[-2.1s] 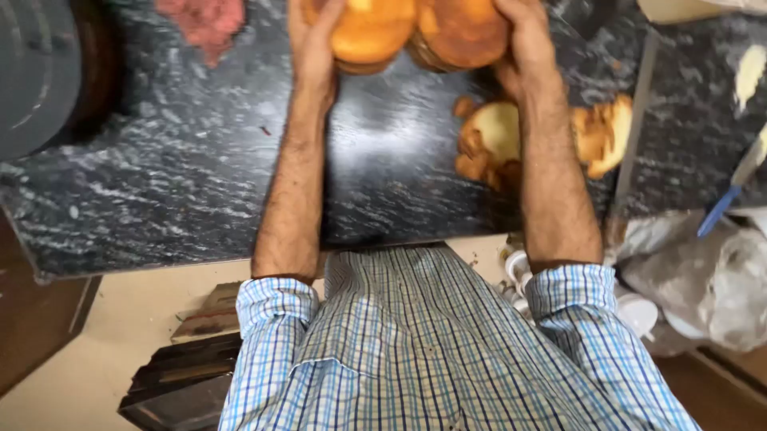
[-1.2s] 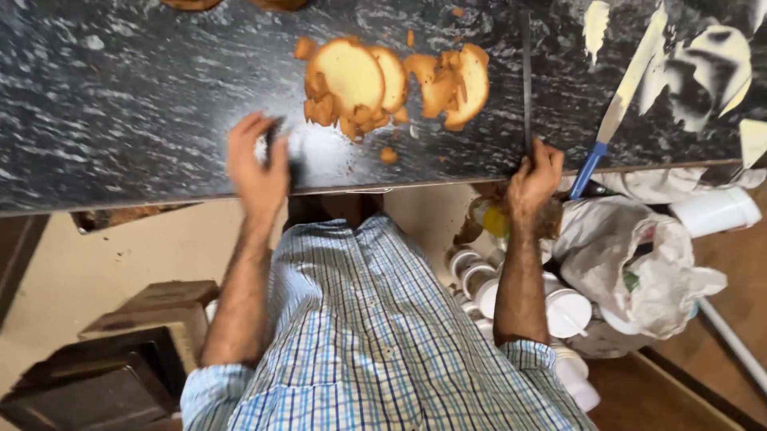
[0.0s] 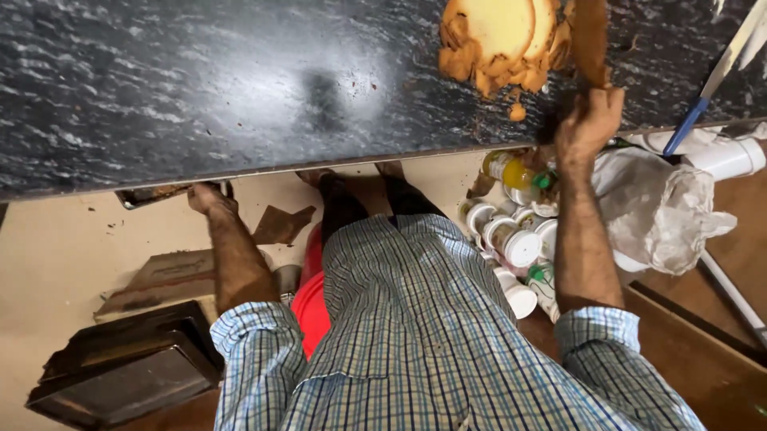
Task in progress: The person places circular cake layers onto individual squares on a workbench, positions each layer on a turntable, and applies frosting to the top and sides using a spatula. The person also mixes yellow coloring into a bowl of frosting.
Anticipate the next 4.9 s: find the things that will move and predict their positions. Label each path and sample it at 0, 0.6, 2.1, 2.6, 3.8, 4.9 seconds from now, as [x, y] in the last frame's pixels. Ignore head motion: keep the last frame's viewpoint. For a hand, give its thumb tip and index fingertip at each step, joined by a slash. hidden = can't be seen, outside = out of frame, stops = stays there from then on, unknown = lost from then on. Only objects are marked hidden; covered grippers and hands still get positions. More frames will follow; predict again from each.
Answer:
long knife with wooden handle: [591, 50] [557, 32] [241, 174] [178, 211] [180, 211] outside
pile of cake trimmings: [506, 42] [426, 49] [181, 268] [139, 282] outside hidden
dark metal baking tray: [171, 194] [222, 226] [217, 250] [175, 258] [85, 230] hidden
left hand: [189, 166]/[201, 166] [235, 255]/[244, 246] [240, 275]/[251, 274] [202, 292]/[217, 289] [88, 262]/[109, 255] [21, 244]/outside
right hand: [587, 102]/[589, 81] [565, 87]/[565, 69] [299, 189]/[290, 177] [238, 205]/[217, 196] [261, 209]/[215, 204] [10, 94]/outside

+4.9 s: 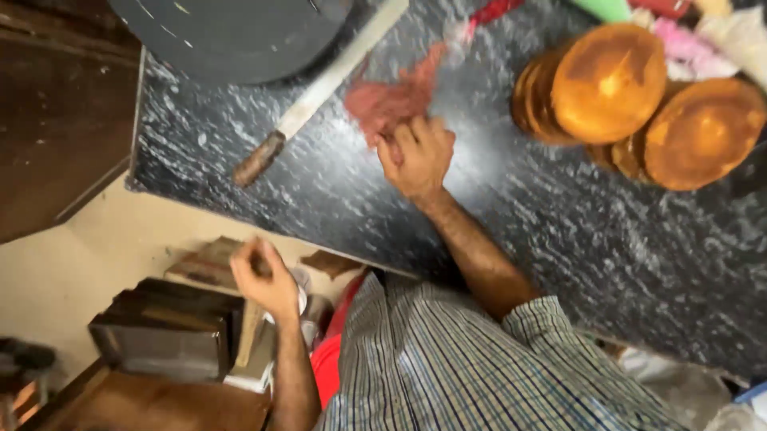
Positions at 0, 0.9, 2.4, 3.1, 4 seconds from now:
reddish-pink cloth: [393, 102] [692, 247] [502, 302] [458, 333] [489, 285]
left hand: [274, 244]/[255, 238] [384, 295]/[375, 277] [489, 287]/[490, 277] [469, 330]/[467, 287] [513, 300]/[493, 275]
right hand: [375, 133]/[385, 105] [668, 267]/[674, 256] [505, 313]/[507, 297] [508, 357]/[522, 280] [491, 274]/[503, 247]

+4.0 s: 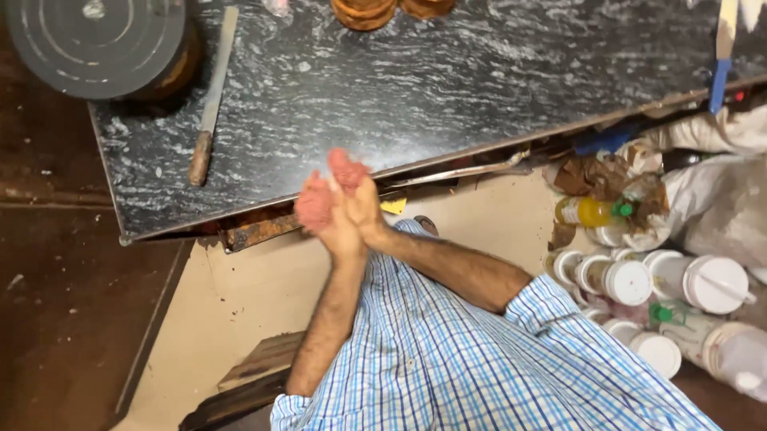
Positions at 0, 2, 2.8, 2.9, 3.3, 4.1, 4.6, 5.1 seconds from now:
square gold cake board: hidden hidden [611, 214] [637, 234] [616, 282] [559, 259] [562, 240] [561, 250]
right hand: [332, 184]/[335, 161] [560, 232]/[555, 229] [618, 232]/[611, 229] [646, 252]/[633, 241] [626, 294]/[616, 285] [567, 268]/[568, 261] [569, 254]/[569, 247] [569, 259]/[567, 254]

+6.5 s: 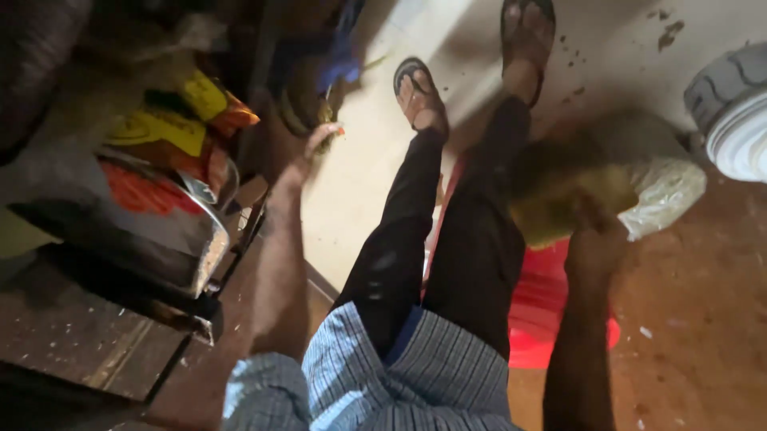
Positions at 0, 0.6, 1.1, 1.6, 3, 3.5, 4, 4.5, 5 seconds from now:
square gold cake board: [569, 186] [569, 179] [573, 180] [560, 115] hidden hidden hidden outside outside
square gold cake board: hidden hidden hidden [483, 23] [582, 166] [622, 187] [477, 266] [199, 124] [169, 118]
blue plastic wrapping: [339, 60] [413, 58] hidden hidden hidden hidden hidden hidden hidden
left hand: [293, 123]/[319, 110] [383, 128]/[388, 93] [406, 107]/[391, 65] [453, 77]/[457, 34] outside outside [358, 319]/[369, 290] [157, 215]/[160, 202] [160, 181]/[136, 187]
right hand: [577, 207]/[580, 193] [577, 207]/[584, 190] [584, 199]/[590, 186] [562, 150]/[571, 136] [601, 184]/[618, 175] [621, 233]/[648, 222] [511, 413]/[532, 373] [113, 104]/outside unknown

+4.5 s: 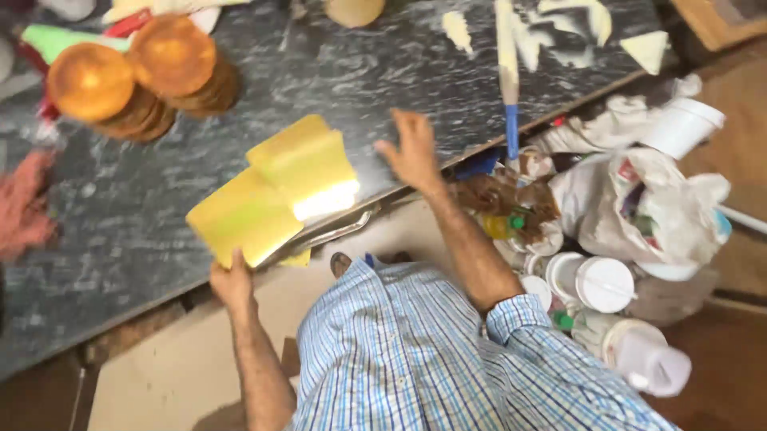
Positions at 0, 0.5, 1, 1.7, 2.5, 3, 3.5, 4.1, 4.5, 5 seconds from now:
square gold cake board: [285, 139] [285, 139] [285, 139] [285, 139] [285, 139] [285, 139] [285, 139] [198, 229] stops
square gold cake board: [243, 218] [196, 213] [183, 231] [145, 262] stops
square gold cake board: [309, 177] [309, 177] [309, 177] [350, 163] [357, 140] stops
square gold cake board: hidden hidden hidden hidden [285, 186] [290, 173] [260, 192] [276, 189] stops
blue-handled frosting spatula: [508, 74] [525, 61] outside [479, 120] [450, 149] [404, 155] [379, 193] [343, 170] [342, 198] [261, 213]
left hand: [234, 243]/[228, 241] [220, 234]/[188, 236] [254, 220]/[209, 214] [351, 207]/[308, 183] [328, 222]/[268, 209] [361, 219]/[307, 180] [345, 205]/[284, 197] [299, 238]/[237, 240] [310, 238]/[251, 220] [285, 237]/[223, 226]
right hand: [380, 147]/[396, 111] [519, 115]/[526, 101] [583, 15]/[577, 27] [491, 174]/[493, 155] [483, 189]/[475, 168] [441, 194]/[431, 173] [417, 208]/[407, 195] [384, 197]/[376, 180] [391, 218]/[381, 200] [324, 223]/[312, 207]

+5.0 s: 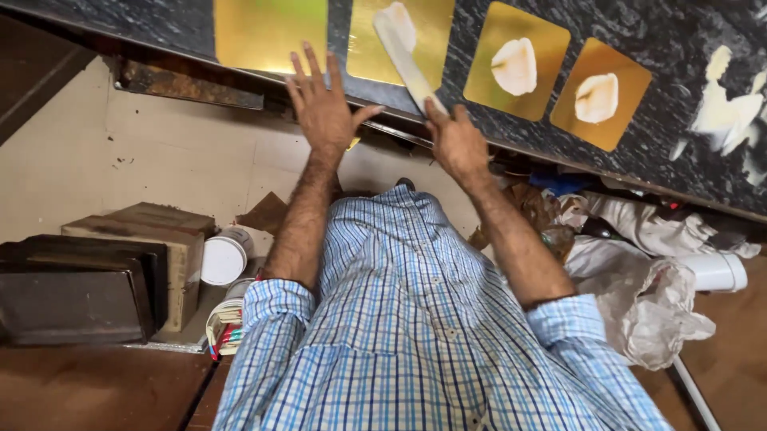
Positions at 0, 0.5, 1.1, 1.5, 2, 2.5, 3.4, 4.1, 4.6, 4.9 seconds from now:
square gold cake board: [271, 34] [271, 34] [226, 30] [301, 35] stops
blue-handled frosting spatula: [410, 69] [413, 99] [622, 73] [345, 55] [364, 83] [670, 73] [670, 118] stops
round brown cake layer: hidden hidden hidden hidden hidden hidden [602, 8] [520, 73] [498, 69] [465, 80]
left hand: [383, 110]/[325, 51] [370, 119]/[310, 63] [324, 124]/[259, 76] [324, 117]/[259, 51] [329, 118]/[260, 55] [291, 137]/[217, 77] [366, 120]/[355, 100] [504, 73]/[486, 38] [440, 91]/[425, 41] [311, 119]/[298, 93]
right hand: [434, 123]/[431, 98] [438, 147]/[435, 127] [606, 113]/[614, 101] [383, 113]/[376, 89] [399, 144]/[386, 117] [641, 124]/[658, 102] outside [483, 114]/[567, 69] [450, 121]/[494, 43] [424, 10]/outside

